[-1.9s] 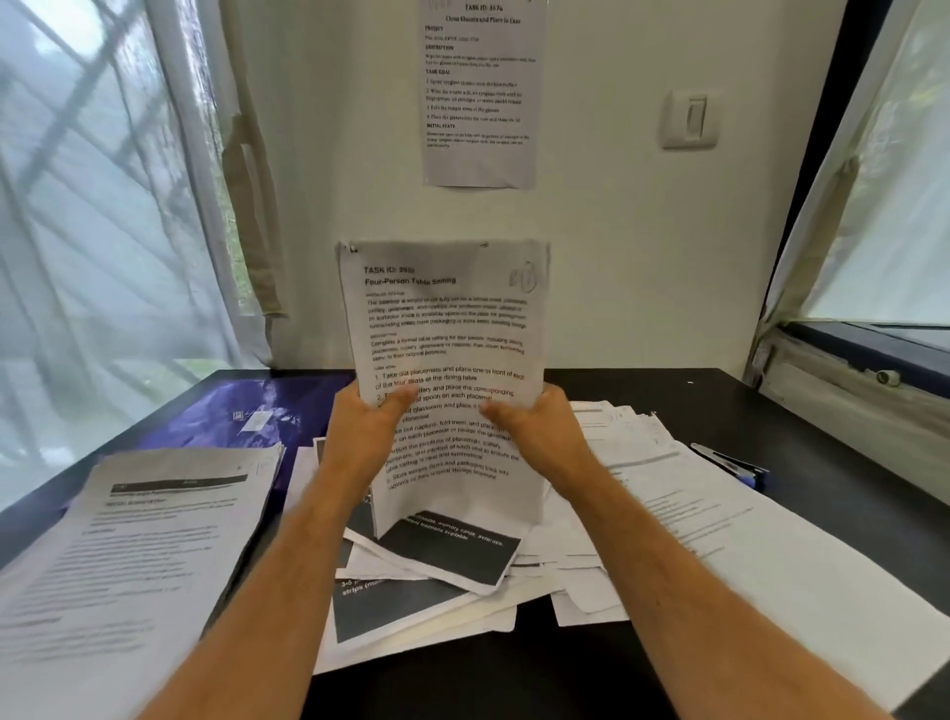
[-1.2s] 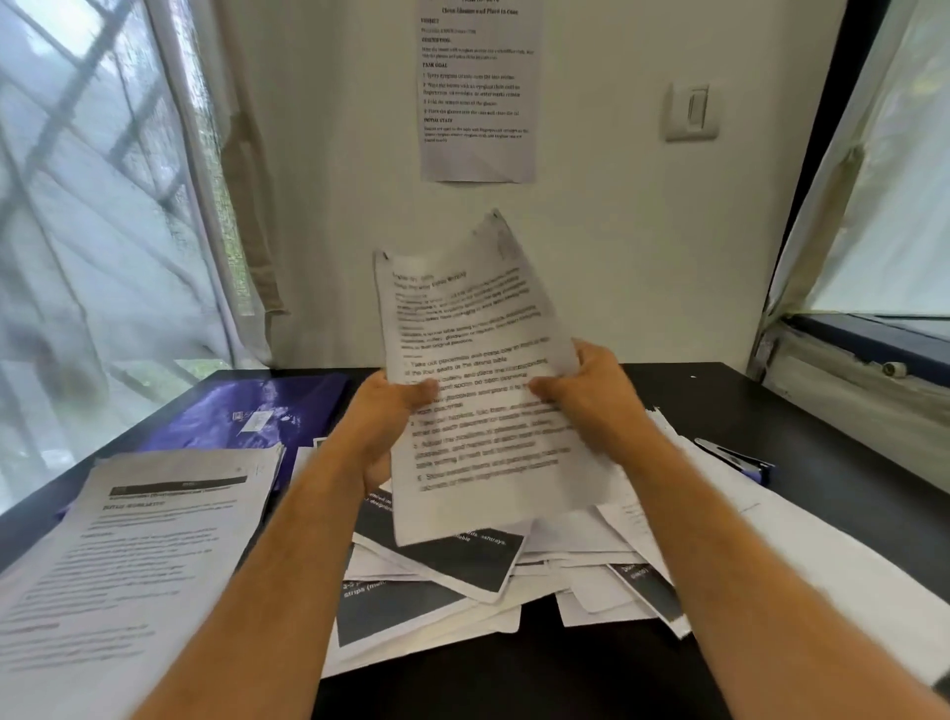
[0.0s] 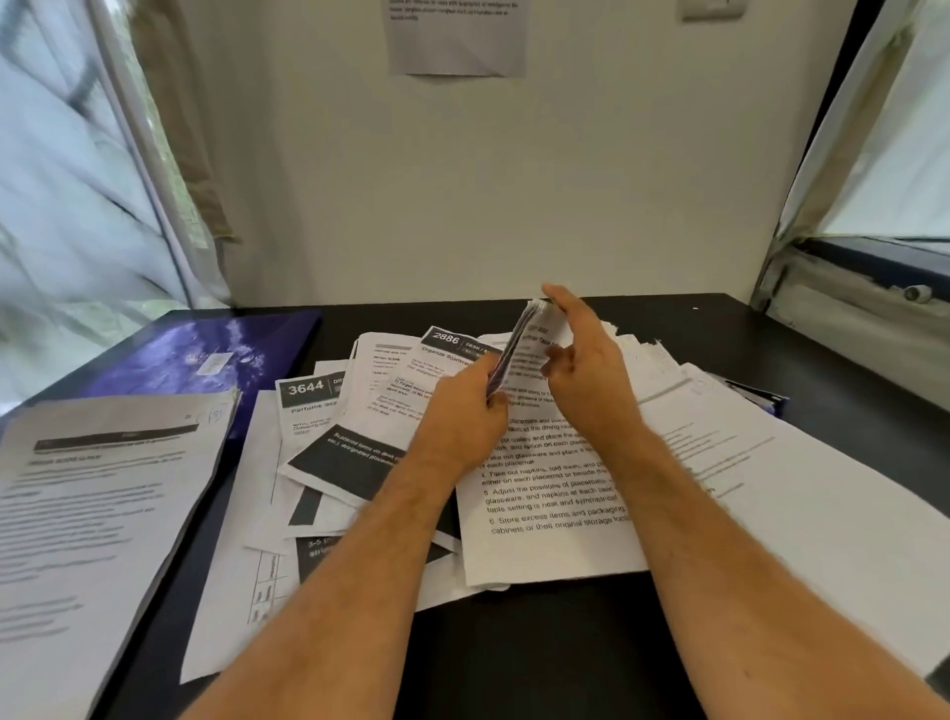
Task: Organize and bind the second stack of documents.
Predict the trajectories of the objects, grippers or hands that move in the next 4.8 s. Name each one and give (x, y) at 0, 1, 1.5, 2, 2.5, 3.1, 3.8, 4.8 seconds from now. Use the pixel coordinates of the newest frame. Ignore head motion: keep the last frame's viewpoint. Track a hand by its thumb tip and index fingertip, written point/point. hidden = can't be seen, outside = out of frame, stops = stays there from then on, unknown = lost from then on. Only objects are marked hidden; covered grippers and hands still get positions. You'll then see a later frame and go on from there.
table-setting document stack: (546, 460) (571, 480) (554, 489) (524, 454) (510, 451) (466, 395) (456, 286) (600, 294)
dark-banded sheet numbered 2686: (401, 420) (440, 439) (424, 421) (434, 366) hidden hidden hidden hidden
left hand: (509, 384)/(517, 369) (462, 410)/(396, 392) (383, 371)/(359, 352) (417, 318)/(429, 318) (481, 355)/(474, 335) (393, 341)/(379, 316) (403, 305)/(394, 283) (504, 348)/(455, 320)
right hand: (552, 350)/(544, 289) (611, 340)/(591, 346) (559, 363)/(553, 354) (547, 320)/(545, 311) (521, 312)/(523, 302) (523, 341)/(525, 334) (507, 333)/(511, 314) (640, 341)/(647, 322)

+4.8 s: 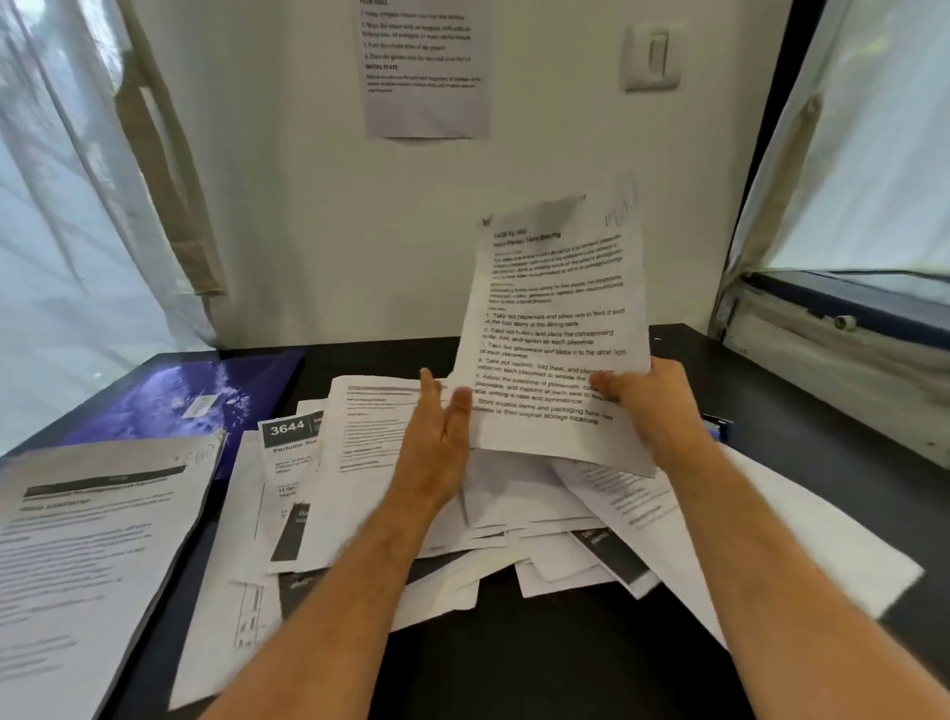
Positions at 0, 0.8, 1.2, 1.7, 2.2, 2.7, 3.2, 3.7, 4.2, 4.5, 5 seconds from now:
table-setting document stack: (555, 334) (585, 374) (592, 357) (552, 407) (521, 425) (510, 467) (516, 464) (501, 442) (486, 415) (475, 335) (473, 299)
white sheet with gray header: (690, 520) (688, 542) (645, 545) (543, 573) (525, 576) (493, 359) hidden hidden hidden hidden hidden
left hand: (468, 386)/(427, 361) (523, 456)/(544, 432) (501, 409)/(518, 400) (466, 382)/(455, 381) (444, 391)/(441, 373) (391, 360)/(431, 368) (433, 348)/(448, 374) (421, 372)/(419, 362) (435, 384)/(438, 377) (429, 358)/(426, 345) (413, 318)/(412, 301)
right hand: (592, 375)/(598, 357) (613, 420)/(620, 401) (623, 410)/(626, 391) (602, 443)/(596, 421) (580, 384)/(578, 356) (575, 386)/(567, 385) (569, 394)/(561, 375) (537, 388)/(536, 380) (536, 392)/(535, 375) (535, 342)/(541, 319) (534, 328)/(536, 311)

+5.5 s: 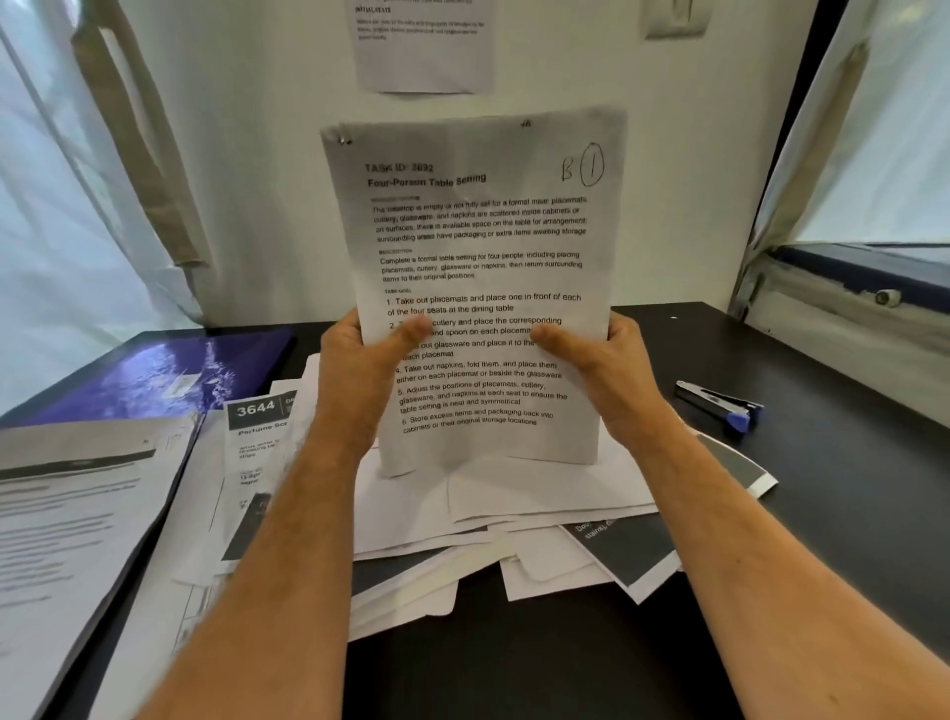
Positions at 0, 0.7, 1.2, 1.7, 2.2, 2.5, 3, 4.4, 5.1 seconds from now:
table-setting document stack: (479, 294) (502, 271) (500, 286) (508, 354) (531, 414) (515, 468) (526, 488) (561, 496) (585, 517)
left hand: (429, 318)/(418, 298) (444, 314)/(442, 300) (454, 324)/(450, 310) (463, 353)/(461, 348) (486, 399)/(490, 408) (448, 379)/(453, 390) (454, 389)/(460, 390) (576, 318)/(597, 294) (614, 371)/(621, 357)
right hand: (534, 334)/(536, 313) (543, 335)/(547, 315) (544, 345)/(542, 333) (567, 345)/(562, 339) (591, 380)/(586, 373) (573, 412)/(555, 402) (576, 356)/(573, 366) (628, 360)/(608, 385) (649, 346)/(645, 379)

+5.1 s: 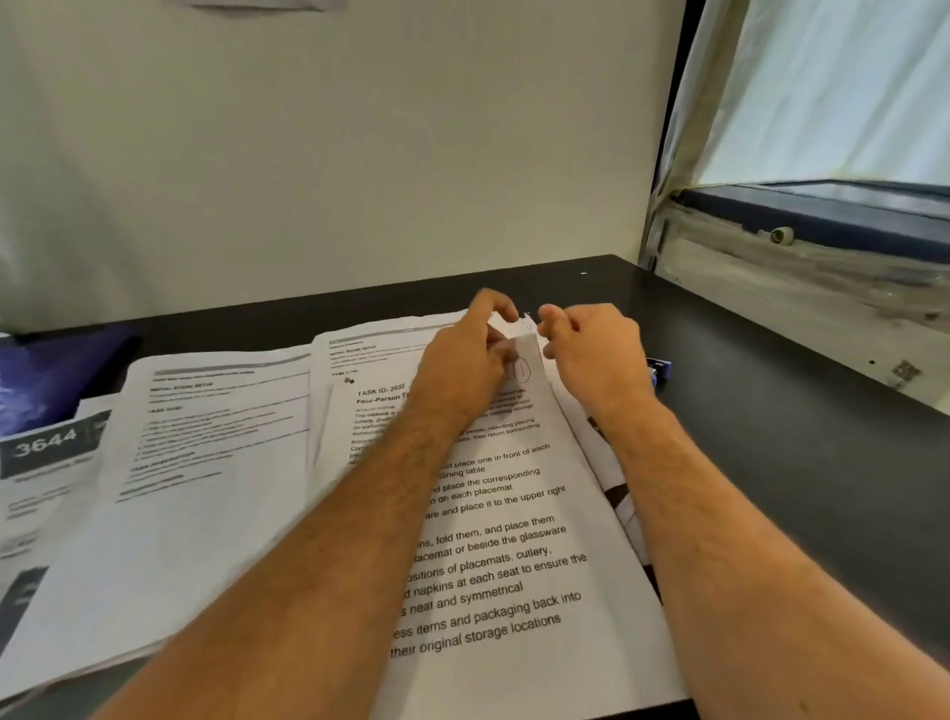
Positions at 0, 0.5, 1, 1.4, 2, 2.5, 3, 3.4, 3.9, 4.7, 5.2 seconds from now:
table-setting document stack: (490, 512) (495, 521) (493, 518) (490, 522) (488, 517) (481, 519) (481, 513) (475, 510) (477, 498) (395, 470) outside
blue and silver stapler: (656, 373) (585, 359) (562, 305) (558, 310) (549, 312) (546, 306) (595, 301) (578, 349) (586, 356) (599, 366) (599, 366)
left hand: (511, 341)/(517, 324) (513, 352)/(537, 341) (513, 350)/(533, 338) (516, 338)/(526, 330) (518, 338)/(520, 320) (527, 334)/(524, 331) (514, 333)/(525, 327) (525, 333)/(527, 335) (502, 316)/(520, 303) (263, 389)/(263, 402) outside
right hand: (546, 309)/(545, 346) (586, 366)/(596, 361) (561, 291)/(569, 282) (561, 296)/(562, 303) (547, 299)/(540, 311) (541, 302)/(538, 305) (598, 279)/(587, 296) (578, 354)/(589, 349) (514, 351)/(521, 360) (468, 343)/(463, 353) outside

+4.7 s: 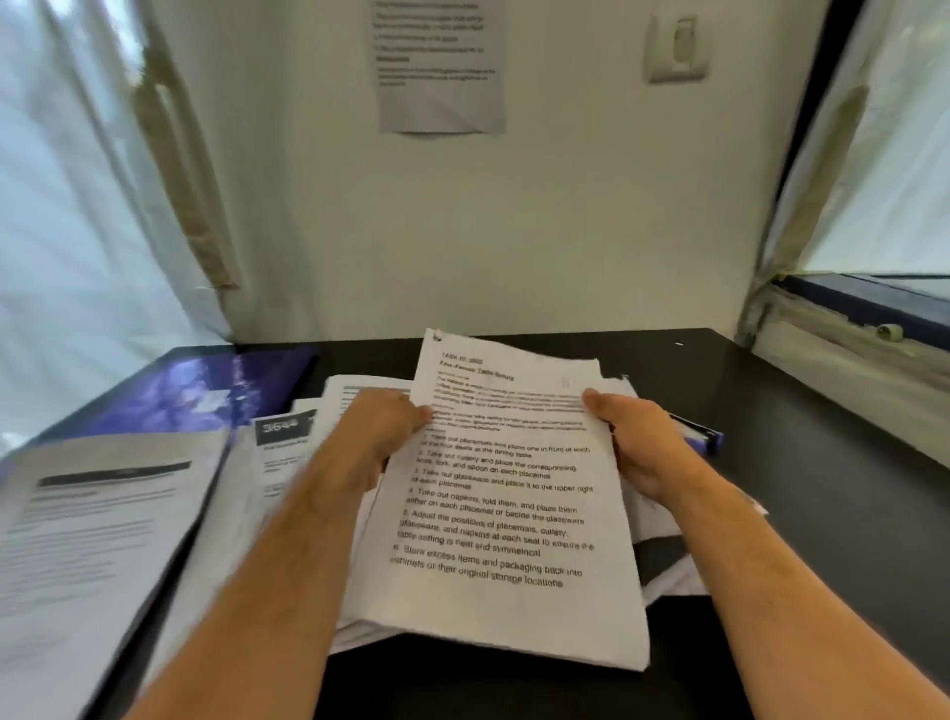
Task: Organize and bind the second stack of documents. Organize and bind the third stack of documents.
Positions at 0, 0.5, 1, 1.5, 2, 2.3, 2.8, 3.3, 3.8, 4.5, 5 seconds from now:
table-setting document stack: (505, 490) (204, 511) (81, 586) (107, 585) (89, 547) stops
bunch of printed sheets with gray header: (356, 408) (356, 408) (356, 408) (356, 408) (356, 408) (356, 408) (356, 408) (366, 471) (401, 477) (407, 508) (399, 494)
left hand: (434, 411)/(432, 420) (84, 446)/(76, 453) outside (57, 526)/(74, 522) (356, 472)/(366, 453) (498, 439)/(478, 425) (507, 454)/(461, 412) (504, 448)/(460, 413) (399, 447)/(331, 416) (335, 413)/(316, 390) (367, 395)/(358, 398)
right hand: (583, 398)/(577, 405) (303, 450)/(281, 451) (169, 510)/(158, 500) (122, 550)/(119, 552) (447, 412)/(438, 409) (550, 448)/(545, 432) (539, 468)/(538, 447) (532, 468)/(537, 447) (498, 443)/(491, 424) (387, 499)/(405, 454) (402, 429)/(420, 361)

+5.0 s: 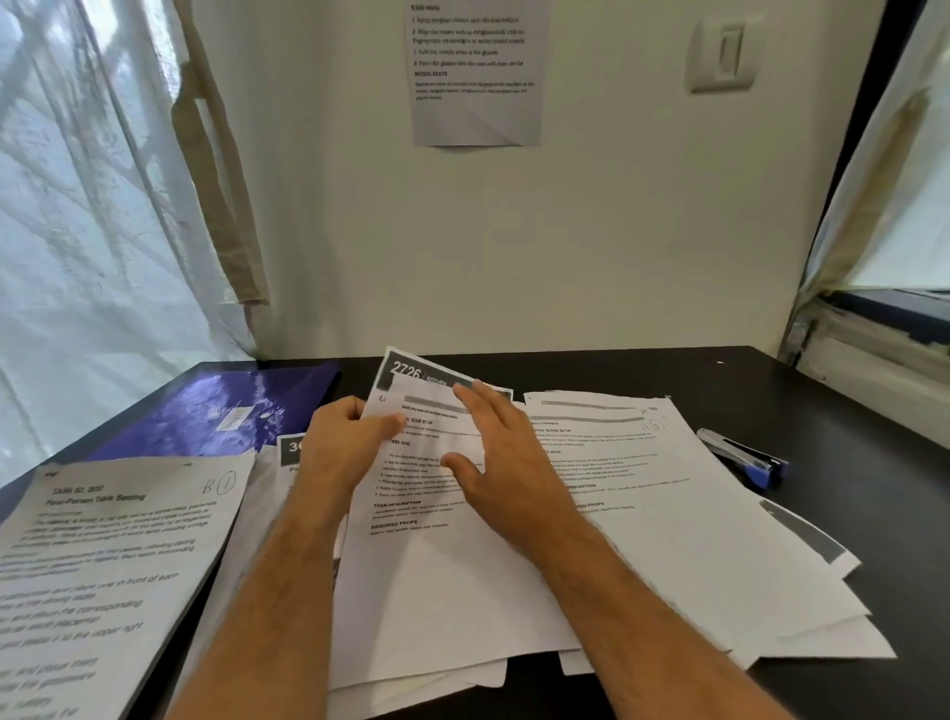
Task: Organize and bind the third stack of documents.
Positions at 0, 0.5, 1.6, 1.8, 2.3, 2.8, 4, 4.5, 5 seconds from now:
bunch of printed sheets with gray header: (438, 527) (441, 550) (444, 565) (446, 571) (456, 579) (444, 586) (441, 586) (443, 583) (435, 552)
balcony-table task sheet: hidden hidden hidden hidden hidden hidden (401, 448) (400, 443) (364, 377)
left hand: (400, 415)/(390, 418) (360, 393)/(369, 392) (427, 412)/(435, 454) (402, 426)/(384, 430) (413, 468)/(342, 440) (407, 463)/(305, 431) (380, 419)/(364, 406) (373, 453)/(315, 410) (290, 352)/(291, 361)
right hand: (438, 454)/(458, 380) (467, 461)/(465, 459) (465, 461)/(473, 432) (463, 475)/(482, 456) (475, 483)/(483, 478) (467, 482)/(471, 461) (463, 490)/(480, 468) (469, 477)/(469, 453) (448, 411)/(434, 406)

